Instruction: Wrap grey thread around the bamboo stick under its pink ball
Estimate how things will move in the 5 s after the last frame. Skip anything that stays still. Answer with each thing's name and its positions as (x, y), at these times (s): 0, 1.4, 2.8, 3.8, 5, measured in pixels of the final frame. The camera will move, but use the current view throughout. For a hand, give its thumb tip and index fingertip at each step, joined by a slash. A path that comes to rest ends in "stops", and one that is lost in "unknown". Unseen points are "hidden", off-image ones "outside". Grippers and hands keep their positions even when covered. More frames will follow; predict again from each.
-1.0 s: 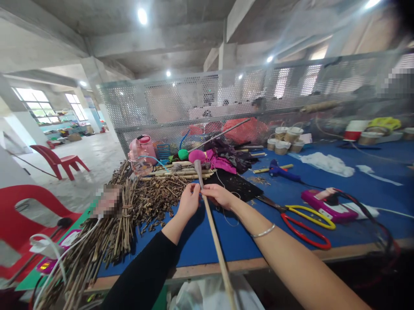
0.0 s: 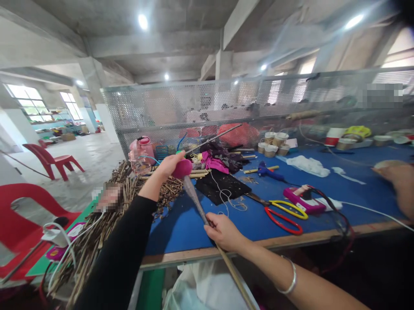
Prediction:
bamboo stick with pink ball: (208, 224) (211, 217) (210, 222) (219, 193) (204, 183)
left hand: (186, 153)/(187, 161) (196, 159)/(189, 154) (203, 162)/(202, 165) (201, 166)/(210, 174) (209, 183)/(205, 188)
right hand: (207, 227)/(213, 230) (209, 221)/(215, 227) (208, 222)/(213, 229) (211, 185)/(211, 191) (202, 174)/(205, 178)

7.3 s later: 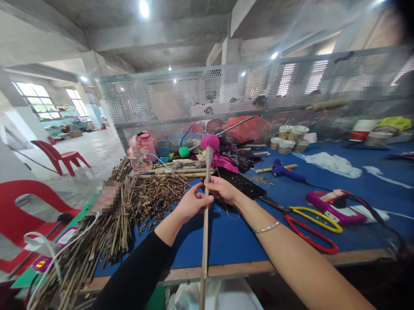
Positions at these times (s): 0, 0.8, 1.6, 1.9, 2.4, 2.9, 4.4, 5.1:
left hand: (214, 197)/(204, 183) (214, 196)/(215, 200) (216, 200)/(209, 198) (214, 198)/(214, 198) (211, 193)/(212, 199) (214, 197)/(213, 199) (216, 199)/(216, 200) (216, 200)/(208, 202)

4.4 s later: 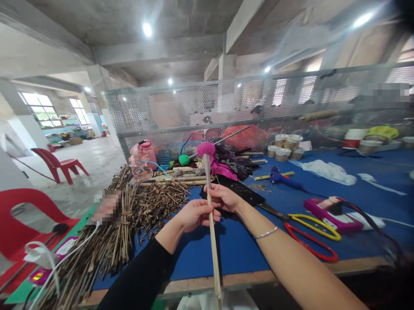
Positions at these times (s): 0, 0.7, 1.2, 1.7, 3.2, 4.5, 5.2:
bamboo stick with pink ball: (210, 201) (207, 203) (205, 205) (177, 188) (173, 190) (180, 192) (171, 200)
small spool of grey thread: (200, 172) (200, 172) (200, 172) (200, 172) (200, 172) (211, 173) (196, 166)
left hand: (216, 206)/(216, 208) (217, 208)/(209, 210) (210, 200)/(211, 205) (176, 179)/(180, 191) (170, 181)/(176, 192) (180, 181)/(184, 193) (171, 189)/(175, 201)
right hand: (207, 192)/(206, 192) (202, 196)/(205, 196) (202, 197)/(203, 195) (222, 157)/(223, 162) (238, 174)/(232, 174) (203, 177)/(207, 175) (197, 195)/(193, 198)

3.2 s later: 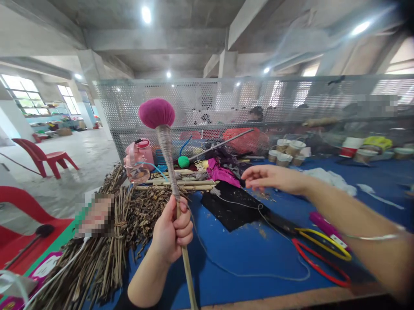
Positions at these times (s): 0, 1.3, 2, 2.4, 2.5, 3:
bamboo stick with pink ball: (178, 207) (184, 206) (173, 214) (168, 235) (165, 238) (170, 229)
small spool of grey thread: (201, 176) (220, 185) (203, 175) (203, 175) (203, 175) (252, 209)
left hand: (175, 195)/(182, 209) (184, 193)/(188, 207) (174, 202)/(178, 215) (167, 222)/(172, 240) (165, 226)/(170, 244) (170, 216)/(175, 234)
right hand: (250, 188)/(242, 185) (213, 191)/(216, 187) (200, 206)/(195, 208) (179, 239)/(171, 237) (180, 240)/(174, 237) (247, 217)/(240, 214)

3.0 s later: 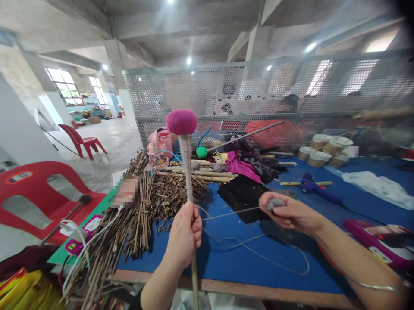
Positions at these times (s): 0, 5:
small spool of grey thread: (276, 204) (244, 171)
right hand: (268, 211)/(260, 208) (240, 175)/(238, 175)

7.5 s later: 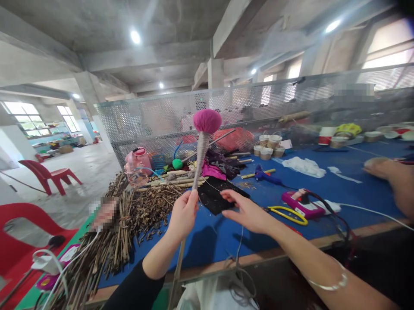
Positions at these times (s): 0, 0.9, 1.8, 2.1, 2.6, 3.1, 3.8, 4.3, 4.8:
left hand: (197, 190)/(195, 204) (190, 178)/(197, 190) (198, 190)/(198, 197) (198, 191)/(199, 199) (199, 191)/(203, 200) (199, 192)/(201, 199) (204, 196)/(201, 200) (202, 197)/(198, 202) (204, 198)/(202, 202)
right hand: (223, 218)/(220, 202) (198, 187)/(197, 189) (195, 190)/(195, 191) (197, 189)/(195, 191) (198, 188)/(197, 191) stops

